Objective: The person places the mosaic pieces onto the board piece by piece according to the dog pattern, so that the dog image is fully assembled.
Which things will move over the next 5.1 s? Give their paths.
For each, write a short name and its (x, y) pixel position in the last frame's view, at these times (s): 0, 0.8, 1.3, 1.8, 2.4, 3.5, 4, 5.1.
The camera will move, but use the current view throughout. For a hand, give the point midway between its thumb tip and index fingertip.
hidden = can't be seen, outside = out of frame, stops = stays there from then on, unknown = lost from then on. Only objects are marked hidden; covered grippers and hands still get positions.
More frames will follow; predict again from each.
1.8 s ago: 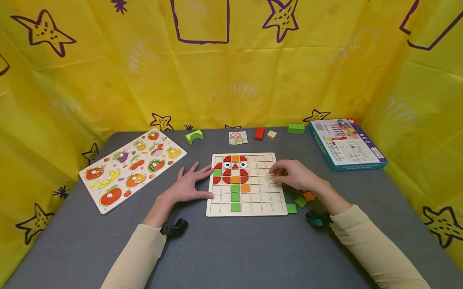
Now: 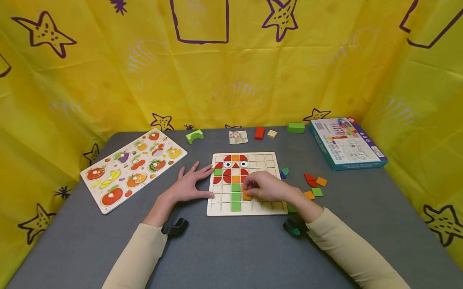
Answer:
orange square tile: (309, 195) (309, 195) (309, 195) (308, 195) (285, 184) (255, 187) stops
right hand: (243, 194) (245, 196) (282, 185) (304, 198) (282, 182) (255, 182) (299, 167) (310, 178)

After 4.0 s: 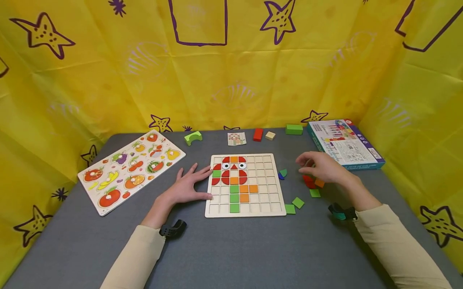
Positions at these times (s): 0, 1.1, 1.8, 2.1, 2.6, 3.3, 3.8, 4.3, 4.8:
orange square tile: (319, 183) (311, 181) (262, 191) (255, 199) stops
teal quarter-circle tile: (284, 172) (284, 172) (284, 172) (284, 172) (284, 172) (283, 172) (282, 171) (283, 172) (272, 178)
right hand: (297, 168) (308, 179) (258, 190) (248, 197) (250, 194) (282, 171) (281, 174) (281, 174) (269, 178)

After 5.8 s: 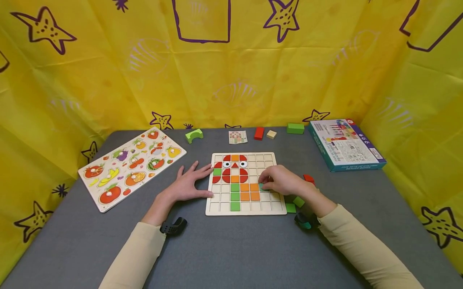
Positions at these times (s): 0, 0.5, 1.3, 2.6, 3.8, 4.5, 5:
green square tile: (316, 193) (316, 193) (316, 192) (265, 196) stops
green square tile: (291, 208) (291, 208) (291, 208) (291, 208) (290, 208) (281, 202) (266, 205)
right hand: (259, 187) (275, 176) (311, 194) (261, 195) (287, 205) (279, 202) (262, 207)

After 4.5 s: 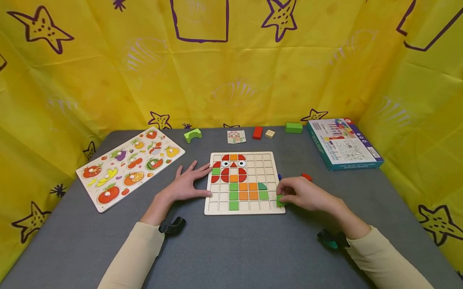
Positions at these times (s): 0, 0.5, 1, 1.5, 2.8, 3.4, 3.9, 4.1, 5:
green square tile: (280, 201) (265, 205) stops
red quarter-circle tile: (306, 176) (306, 176) (306, 176) hidden (272, 167) (251, 163) stops
right hand: (277, 201) (260, 206) (266, 197) (293, 173) (268, 165) (248, 161) (251, 160) (261, 162) (292, 202)

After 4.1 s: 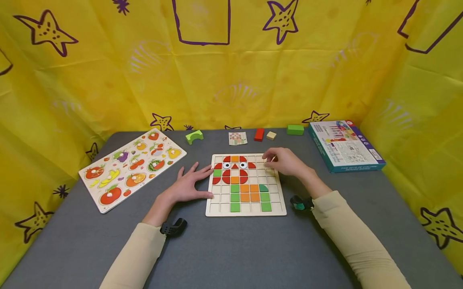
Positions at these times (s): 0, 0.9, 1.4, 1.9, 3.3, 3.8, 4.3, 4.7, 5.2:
green square tile: hidden (297, 203) (289, 195) (262, 173) (252, 172) stops
red quarter-circle tile: (310, 186) (310, 186) (310, 186) (310, 186) (310, 186) (309, 185) (297, 183) (270, 178) (254, 179)
right hand: (262, 163) (293, 204) (283, 195) (258, 173) (281, 168) (305, 186) (294, 184) (267, 178) (250, 179)

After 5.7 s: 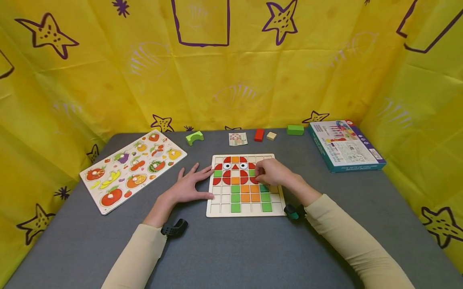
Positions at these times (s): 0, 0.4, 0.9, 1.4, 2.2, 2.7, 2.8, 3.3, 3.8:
small blue tile: hidden hidden hidden (282, 178) (285, 180) (284, 183) (285, 183) (272, 189) hidden
right hand: (253, 180) (250, 181) (263, 174) (280, 178) (285, 182) (282, 184) (282, 184) (269, 193) unknown

